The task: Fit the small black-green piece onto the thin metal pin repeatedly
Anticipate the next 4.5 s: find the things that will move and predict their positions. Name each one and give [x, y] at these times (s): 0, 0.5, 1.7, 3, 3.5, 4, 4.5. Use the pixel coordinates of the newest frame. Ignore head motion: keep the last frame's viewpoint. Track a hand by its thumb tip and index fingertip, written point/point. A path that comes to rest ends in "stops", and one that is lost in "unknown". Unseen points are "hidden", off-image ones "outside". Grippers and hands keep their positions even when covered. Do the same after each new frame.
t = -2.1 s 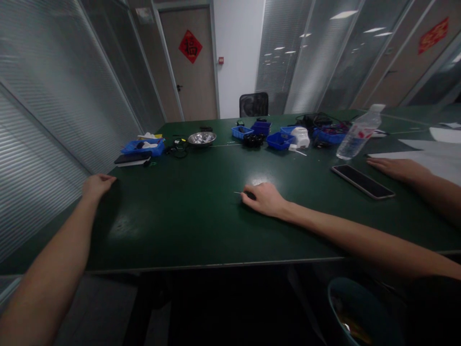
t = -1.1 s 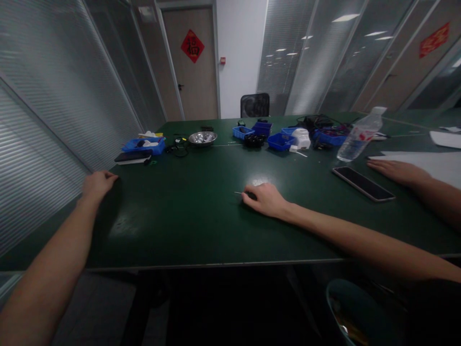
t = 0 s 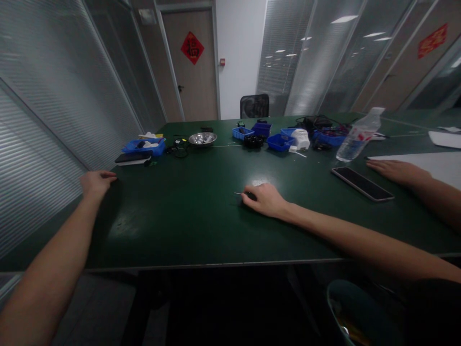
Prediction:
thin metal pin: [238, 193] [239, 194] [239, 193] [236, 205] stops
small black piece: [117, 178] [117, 179] [146, 177] [225, 204] [226, 205] [228, 205] [230, 206]
left hand: [116, 178]/[115, 177] [116, 179]/[113, 179] [150, 178]/[145, 177] [228, 209]/[227, 199] [231, 211]/[229, 201] [233, 212]/[233, 202] [235, 212]/[236, 203]
right hand: [242, 196]/[245, 197] [242, 196]/[245, 197] [242, 196]/[245, 197] [241, 207]/[246, 208] [240, 208]/[245, 209] [238, 210]/[245, 211] [238, 210]/[241, 208]

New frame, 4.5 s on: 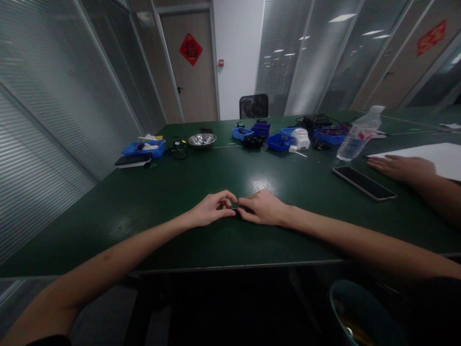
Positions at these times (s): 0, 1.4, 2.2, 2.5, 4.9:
thin metal pin: [236, 208] [239, 197] stops
small black piece: [230, 208] [230, 211] [198, 187] [132, 177] [119, 180]
left hand: [236, 214]/[236, 204] [227, 215]/[233, 207] [198, 190]/[199, 185] [135, 180]/[130, 178] [120, 181]/[116, 180]
right hand: [239, 212]/[241, 210] [242, 198]/[246, 201] stops

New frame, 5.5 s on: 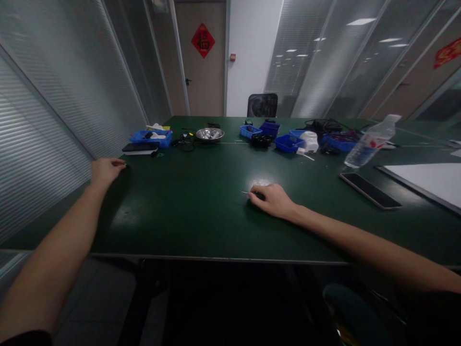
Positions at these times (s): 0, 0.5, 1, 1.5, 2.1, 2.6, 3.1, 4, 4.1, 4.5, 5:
thin metal pin: [246, 192] [246, 193] [246, 192] [247, 192] [247, 192] [246, 192] [246, 192] [246, 195] [246, 195] [246, 200] [245, 202]
small black piece: [126, 165] [126, 166] hidden hidden hidden hidden [126, 166] [233, 202] stops
left hand: [125, 166]/[123, 163] [124, 166]/[123, 164] [127, 168]/[126, 166] [127, 168]/[129, 165] [126, 167]/[127, 166] [127, 166]/[127, 165] [129, 167]/[123, 166] [241, 209]/[238, 203] [241, 209]/[239, 202] [235, 207]/[235, 202] [235, 208]/[236, 204]
right hand: [249, 195]/[251, 198] [249, 195]/[251, 197] [250, 195]/[251, 198] [250, 194]/[251, 198] [250, 195]/[251, 197] [250, 195]/[251, 197] [250, 195]/[252, 197] [250, 197]/[252, 199] [250, 198]/[252, 200] [251, 202]/[251, 204] [249, 205]/[253, 206]

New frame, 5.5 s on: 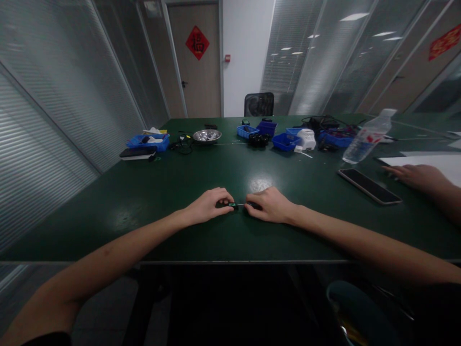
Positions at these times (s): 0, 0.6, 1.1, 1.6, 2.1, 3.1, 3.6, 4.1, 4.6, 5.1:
tiny green piece: [236, 205] [236, 206] [238, 207] [238, 205] [235, 205] [234, 205] [235, 206] [238, 208] [240, 213] [242, 218]

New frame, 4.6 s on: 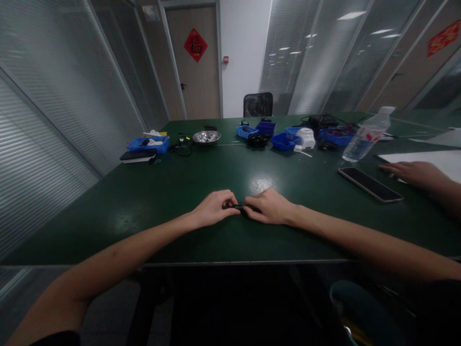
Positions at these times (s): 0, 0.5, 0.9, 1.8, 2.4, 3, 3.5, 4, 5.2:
thin metal pin: [241, 207] [241, 206] [241, 205] [241, 206] [241, 206] [246, 193] stops
small black piece: [233, 206] [229, 200] [229, 199] [230, 200] [230, 200] [230, 200] [227, 197] [182, 172] hidden
left hand: [241, 213]/[236, 209] [231, 203]/[229, 201] [230, 203]/[231, 201] unknown
right hand: [245, 210]/[251, 211] [245, 210]/[250, 210] [245, 209]/[251, 209] [246, 209]/[252, 210] [246, 209]/[251, 209] [249, 195]/[256, 199] stops

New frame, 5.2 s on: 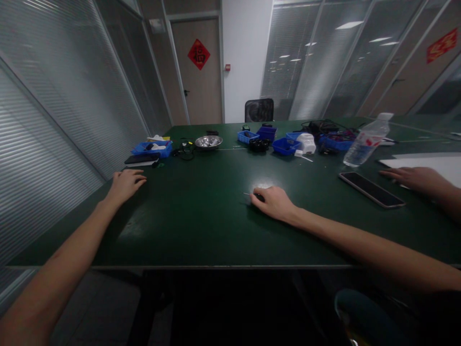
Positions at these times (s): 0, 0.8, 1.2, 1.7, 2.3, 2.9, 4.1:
left hand: [145, 180]/[146, 179] [142, 178]/[143, 174] [140, 177]/[139, 174] stops

